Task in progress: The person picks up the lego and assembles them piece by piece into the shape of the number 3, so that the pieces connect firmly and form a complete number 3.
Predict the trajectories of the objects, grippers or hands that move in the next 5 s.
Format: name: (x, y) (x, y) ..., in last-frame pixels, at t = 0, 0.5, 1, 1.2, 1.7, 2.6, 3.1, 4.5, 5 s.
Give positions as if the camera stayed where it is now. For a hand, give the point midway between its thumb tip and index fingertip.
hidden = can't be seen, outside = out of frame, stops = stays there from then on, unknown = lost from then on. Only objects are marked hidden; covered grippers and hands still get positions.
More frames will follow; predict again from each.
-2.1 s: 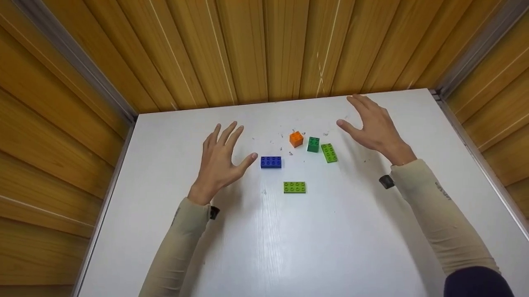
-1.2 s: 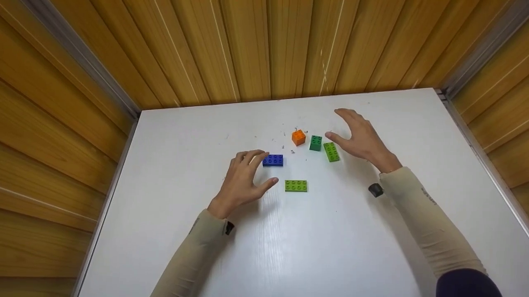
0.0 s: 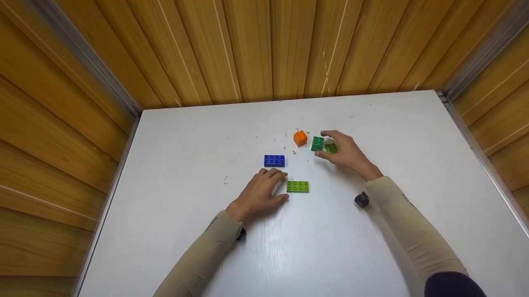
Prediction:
dark green square lego brick: (317, 144) (318, 143) (317, 144) (318, 144) (318, 142) (318, 143) (316, 149) (306, 167) (302, 173)
right hand: (322, 145) (323, 145) (323, 144) (323, 144) (324, 142) (323, 145) (321, 151) (311, 170) (308, 175)

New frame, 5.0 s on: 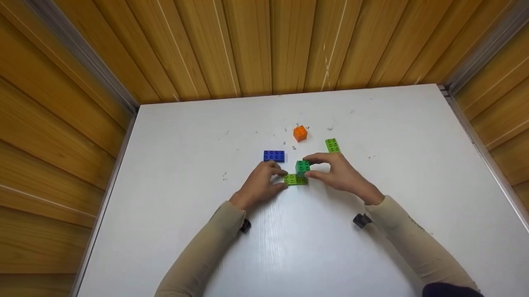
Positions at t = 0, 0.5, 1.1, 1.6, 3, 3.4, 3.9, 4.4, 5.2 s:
left hand: (292, 182) (292, 183) (292, 182) (292, 183) (292, 182) (292, 182) (291, 182) (288, 177) (281, 165)

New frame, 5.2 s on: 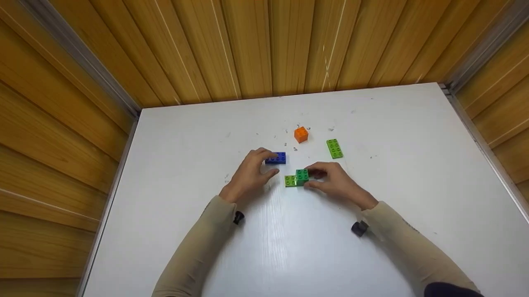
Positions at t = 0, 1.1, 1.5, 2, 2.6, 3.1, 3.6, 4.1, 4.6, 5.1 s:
blue rectangular lego brick: (276, 158) (275, 157) (275, 158) (275, 159) (273, 156) (276, 156) (279, 159) (283, 162) (289, 165) (293, 169)
left hand: (283, 167) (277, 159) (277, 160) (277, 161) (275, 160) (279, 161) (282, 164) (286, 167) (292, 170) (296, 173)

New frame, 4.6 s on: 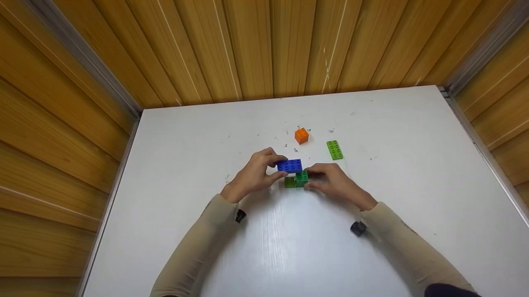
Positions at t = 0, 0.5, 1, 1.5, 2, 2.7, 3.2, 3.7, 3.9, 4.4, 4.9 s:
blue rectangular lego brick: (289, 166) (293, 170) (295, 171) stops
left hand: (293, 171) (297, 174) (298, 175) stops

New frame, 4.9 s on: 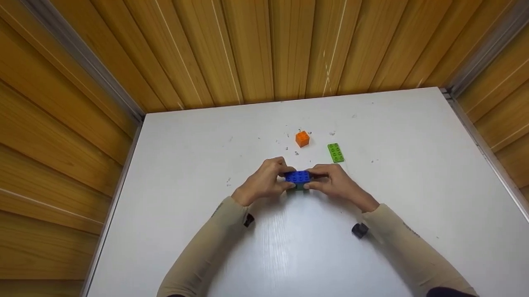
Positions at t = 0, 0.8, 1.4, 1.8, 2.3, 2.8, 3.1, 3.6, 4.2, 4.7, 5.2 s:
right hand: (307, 183) (308, 183) (312, 181) (322, 170) (329, 161) (328, 154) (325, 149) (318, 143) (311, 138) stops

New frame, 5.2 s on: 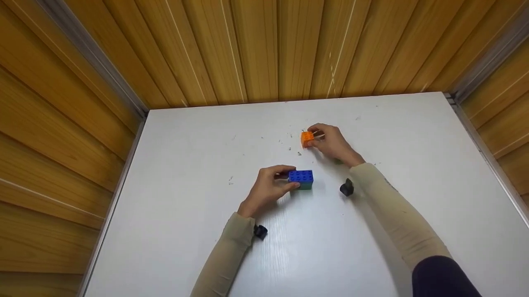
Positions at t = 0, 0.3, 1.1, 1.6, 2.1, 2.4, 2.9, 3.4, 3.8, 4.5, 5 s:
orange square lego brick: (308, 139) (308, 139) (310, 141) (312, 146) (311, 152) (311, 155) (310, 161) (308, 164) (308, 165) stops
right hand: (313, 139) (313, 139) (315, 143) (317, 148) (316, 154) (315, 157) (314, 163) (313, 166) (313, 168) stops

